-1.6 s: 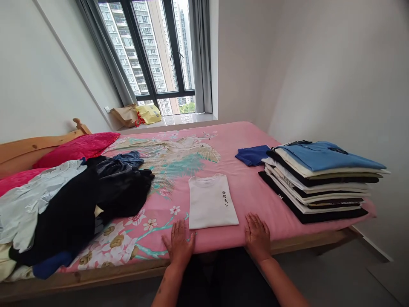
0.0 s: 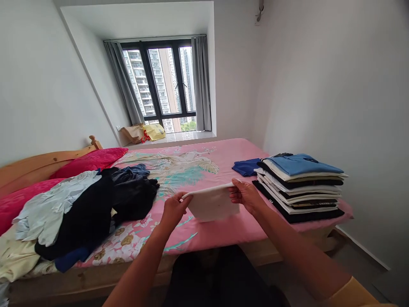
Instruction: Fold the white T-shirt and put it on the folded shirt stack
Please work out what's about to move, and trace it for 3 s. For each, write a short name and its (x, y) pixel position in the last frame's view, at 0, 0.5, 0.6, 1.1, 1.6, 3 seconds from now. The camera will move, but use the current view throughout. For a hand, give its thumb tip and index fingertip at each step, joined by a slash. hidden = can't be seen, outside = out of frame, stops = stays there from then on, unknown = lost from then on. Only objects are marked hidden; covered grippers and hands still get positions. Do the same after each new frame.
white T-shirt with black lettering: (213, 202) (236, 193) (236, 191) (248, 136) (293, 155) (289, 157)
left hand: (191, 196)/(191, 198) (221, 182)/(218, 185) (223, 180)/(219, 183) (242, 122)/(238, 123) (292, 170)/(297, 167) (287, 167)/(294, 164)
right hand: (232, 179)/(233, 185) (263, 164)/(263, 170) (263, 167)/(262, 172) (272, 114)/(269, 118) (328, 159)/(332, 164) (296, 146)/(301, 148)

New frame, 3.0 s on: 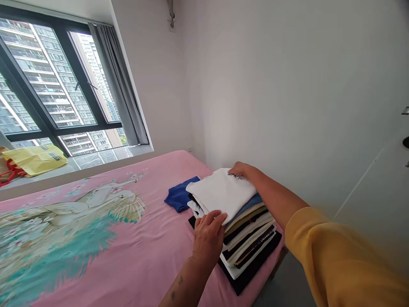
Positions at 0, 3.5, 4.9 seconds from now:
white T-shirt with black lettering: (222, 193) (199, 205) (199, 205)
right hand: (227, 171)/(233, 172) outside unknown

